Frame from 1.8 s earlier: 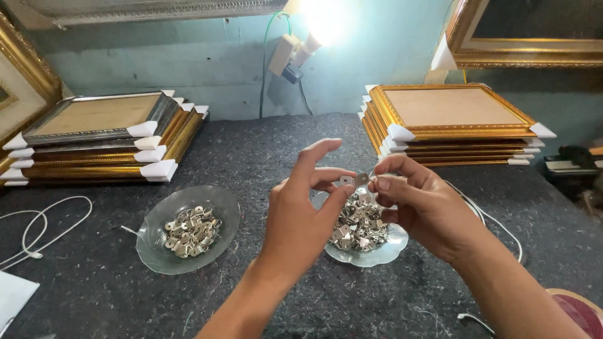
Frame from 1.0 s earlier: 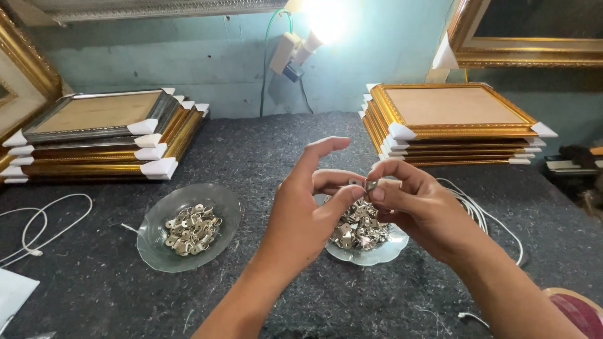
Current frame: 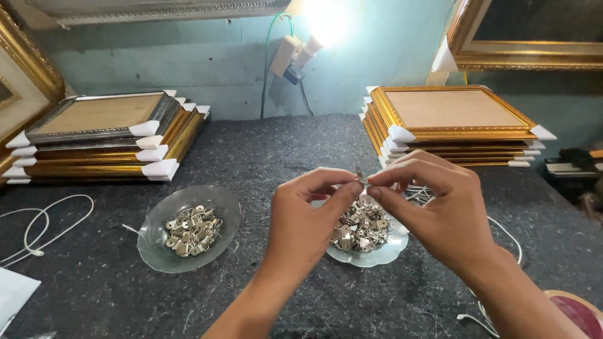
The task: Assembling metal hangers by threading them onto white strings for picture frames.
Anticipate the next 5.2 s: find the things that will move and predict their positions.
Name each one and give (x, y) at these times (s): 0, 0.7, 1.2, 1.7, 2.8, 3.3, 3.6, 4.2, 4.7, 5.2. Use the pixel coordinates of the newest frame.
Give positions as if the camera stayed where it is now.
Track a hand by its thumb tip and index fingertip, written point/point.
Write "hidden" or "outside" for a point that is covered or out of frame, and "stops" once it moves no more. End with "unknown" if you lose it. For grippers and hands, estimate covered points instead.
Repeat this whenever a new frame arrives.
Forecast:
metal hanger plate: (362, 180) (365, 181) (364, 189) (364, 180) (360, 186) (359, 191) (365, 192) (364, 188) stops
left hand: (357, 186)/(362, 184) (358, 188)/(364, 186) (362, 191)/(365, 195) (357, 185)/(362, 186) (347, 186)/(356, 184) (354, 190)/(356, 188) (357, 192)/(355, 196) (356, 192)/(361, 194) stops
right hand: (371, 190)/(372, 184) (366, 198)/(365, 177) (369, 187)/(377, 193) (373, 181)/(366, 180) (359, 201)/(363, 194) (362, 203)/(376, 221) (372, 198)/(389, 221) (363, 200)/(386, 217) (369, 184)/(363, 192) (366, 187)/(362, 189)

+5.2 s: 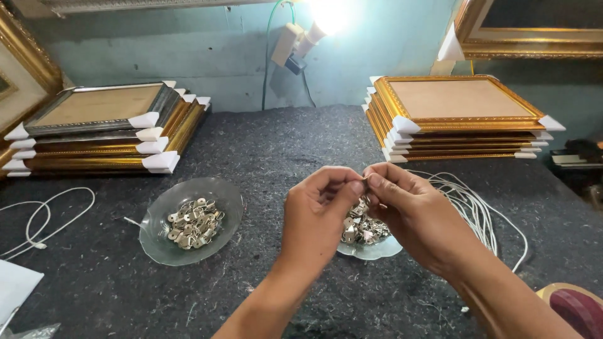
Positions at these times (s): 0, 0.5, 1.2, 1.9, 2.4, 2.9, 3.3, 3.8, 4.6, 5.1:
metal hanger plate: (365, 181) (354, 179) (351, 173) (211, 145) hidden hidden hidden hidden hidden hidden
left hand: (360, 184)/(364, 186) (350, 183)/(348, 176) (352, 184)/(344, 173) (200, 147)/(205, 147) (135, 146)/(127, 148) (202, 122)/(208, 118) (343, 211)/(340, 192) (347, 215)/(351, 195) (344, 206)/(341, 197) (336, 199)/(327, 189)
right hand: (370, 180)/(367, 183) (378, 170)/(358, 180) (383, 186)/(387, 185) (380, 188)/(385, 189) (380, 189)/(389, 184) (379, 189)/(385, 191) (382, 198)/(382, 181) (362, 217)/(363, 209) (361, 203)/(358, 193) (377, 229)/(379, 226)

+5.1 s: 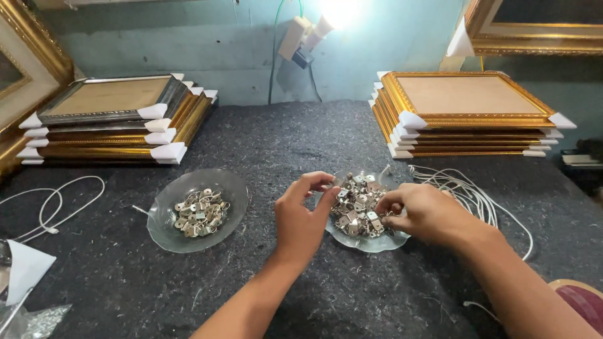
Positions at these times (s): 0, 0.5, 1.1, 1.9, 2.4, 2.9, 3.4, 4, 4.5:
metal hanger plate: (336, 184) (342, 185) (349, 187) (345, 185) (348, 187) (360, 182) (362, 178) (363, 176) (362, 170)
small wire hanger ring: hidden (380, 194) (374, 182) (380, 174) (381, 175) (370, 178) (372, 176) (369, 175) (367, 175)
left hand: (340, 190)/(332, 180) (345, 191)/(339, 180) (352, 196)/(347, 180) (349, 192)/(343, 181) (352, 194)/(343, 181) (362, 190)/(349, 175) (366, 187)/(352, 171) (364, 180)/(355, 167) (371, 181)/(355, 166)
right hand: (381, 222)/(383, 219) (384, 201)/(387, 204) (378, 183)/(373, 183) (378, 181)/(380, 166) (386, 175)/(379, 163) (378, 180)/(373, 166) (377, 176)/(371, 162) (367, 182)/(368, 163) (367, 183)/(372, 171)

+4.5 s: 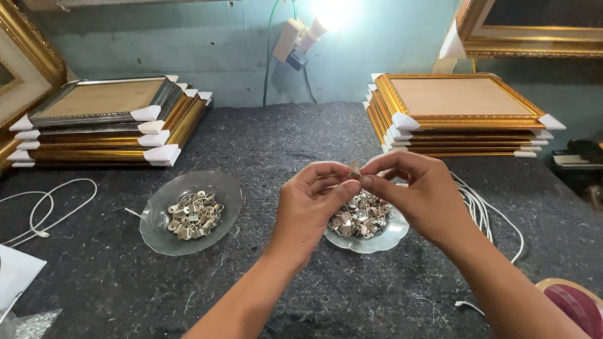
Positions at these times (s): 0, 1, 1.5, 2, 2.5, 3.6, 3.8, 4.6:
left hand: (364, 183)/(349, 169) (358, 181)/(355, 177) (353, 176)/(349, 172) (355, 181)/(350, 176) (360, 182)/(357, 177) (352, 176)/(356, 170) (354, 179)/(362, 177) (349, 191)/(345, 204)
right hand: (360, 185)/(365, 173) (362, 175)/(366, 182) (378, 152)/(359, 175) (365, 172)/(356, 181) (369, 171)/(357, 181) (359, 182)/(362, 172) (363, 183)/(354, 177) (360, 192)/(374, 211)

